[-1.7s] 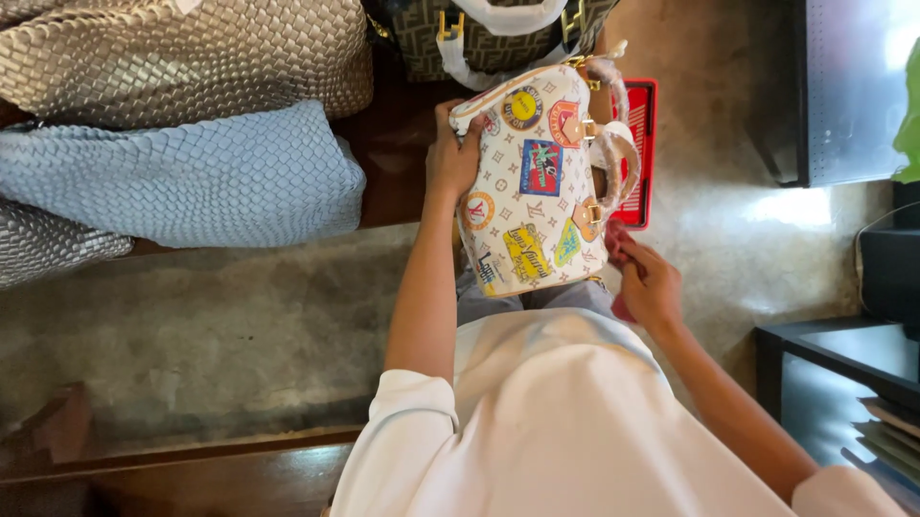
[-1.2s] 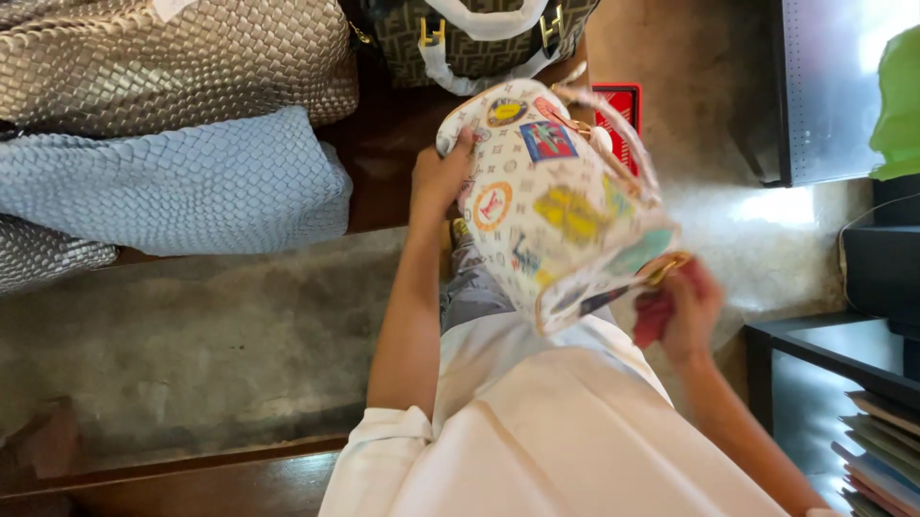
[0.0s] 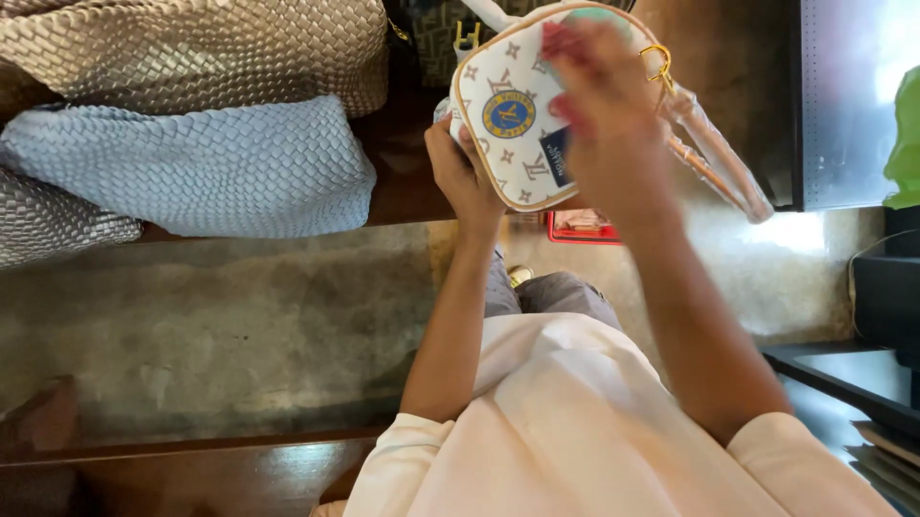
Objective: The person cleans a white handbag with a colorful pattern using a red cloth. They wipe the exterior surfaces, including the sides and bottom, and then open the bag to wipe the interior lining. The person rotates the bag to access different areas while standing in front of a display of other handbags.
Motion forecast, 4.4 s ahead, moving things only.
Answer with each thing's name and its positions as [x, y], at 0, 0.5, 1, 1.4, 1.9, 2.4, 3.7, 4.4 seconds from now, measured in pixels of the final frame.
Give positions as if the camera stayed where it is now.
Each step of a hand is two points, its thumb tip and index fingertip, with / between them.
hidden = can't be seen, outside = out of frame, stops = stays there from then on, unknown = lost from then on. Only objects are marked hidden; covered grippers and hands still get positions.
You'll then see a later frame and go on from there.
white handbag with colorful patches: [546, 108] [551, 101] [532, 163] [534, 143] [580, 127] [590, 136] [595, 128] [597, 125]
red cloth: [566, 72] [557, 95] [690, 132] [697, 146] [674, 100] [516, 135] [507, 166] [637, 143]
left hand: [468, 129]/[466, 119] [477, 124]/[472, 112] [599, 130]/[591, 117] [628, 114]/[588, 52] [524, 146]/[496, 89] [470, 132]/[461, 98] [469, 112]/[468, 90] [479, 102]/[486, 82]
right hand: [559, 116]/[543, 72] [545, 105]/[517, 79] [694, 135]/[686, 90] [702, 162]/[703, 121] [664, 148]/[661, 88] [521, 160]/[506, 127] [500, 190]/[495, 149] [605, 180]/[606, 114]

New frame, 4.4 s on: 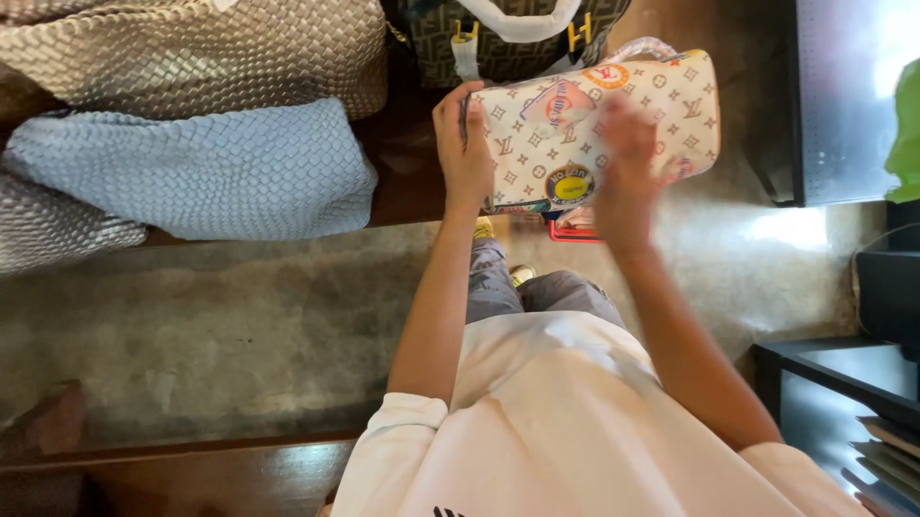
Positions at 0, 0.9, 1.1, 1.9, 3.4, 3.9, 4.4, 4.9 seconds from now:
red cloth: [632, 146] [594, 123] [683, 112] [716, 132] [605, 93] [534, 120] [559, 134] [646, 154]
left hand: [474, 107]/[481, 87] [478, 102]/[478, 82] [487, 105]/[482, 85] [486, 97]/[479, 80] [479, 156]/[457, 122] [472, 147]/[463, 125] [465, 140]/[477, 144] [468, 134]/[474, 140]
right hand: [601, 183]/[600, 118] [606, 120]/[587, 73] [702, 109]/[696, 63] [709, 139]/[702, 108] [599, 126]/[598, 84] [543, 128]/[528, 101] [545, 161]/[547, 124] [626, 163]/[637, 139]

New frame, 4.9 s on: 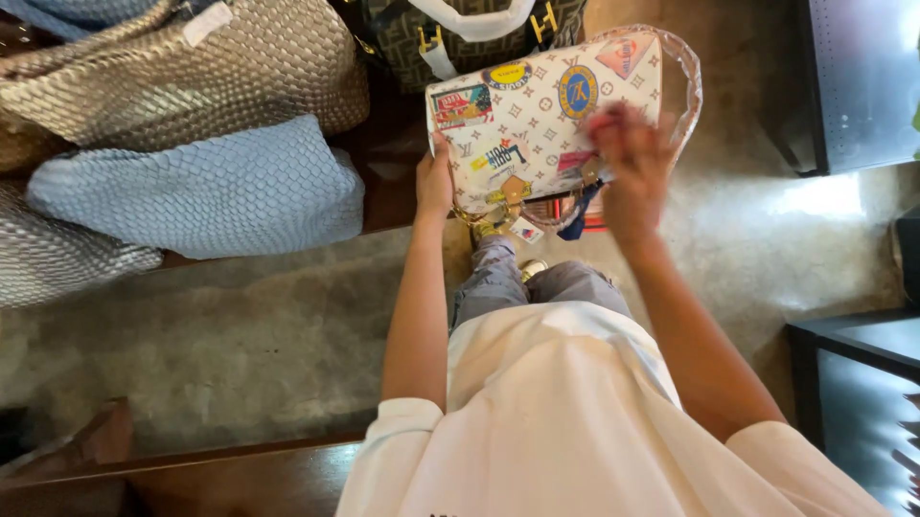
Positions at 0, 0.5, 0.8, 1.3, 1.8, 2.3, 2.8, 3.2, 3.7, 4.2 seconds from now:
white handbag with colorful patches: [546, 122] [544, 116] [539, 114] [531, 117] [533, 135] [506, 138] [511, 134] [507, 130] [506, 122] [506, 122]
red cloth: [615, 132] [656, 99] [615, 99] [526, 199] [664, 182] [615, 120] [635, 185] [594, 185] [601, 209] [567, 191]
left hand: [442, 131]/[453, 137] [427, 128]/[436, 136] [466, 172]/[426, 132] [453, 157]/[420, 122] [460, 182]/[437, 154] [434, 202]/[388, 152] [447, 183]/[353, 139] [438, 179]/[376, 156] [459, 208]/[388, 202] [553, 205]/[537, 184]
right hand: [597, 143]/[604, 118] [670, 126]/[665, 80] [603, 132]/[598, 92] [525, 218]/[514, 223] [678, 186]/[666, 146] [628, 132]/[622, 88] [647, 184]/[686, 151] [609, 152]/[602, 125] [612, 200]/[629, 176] [595, 183]/[604, 175]

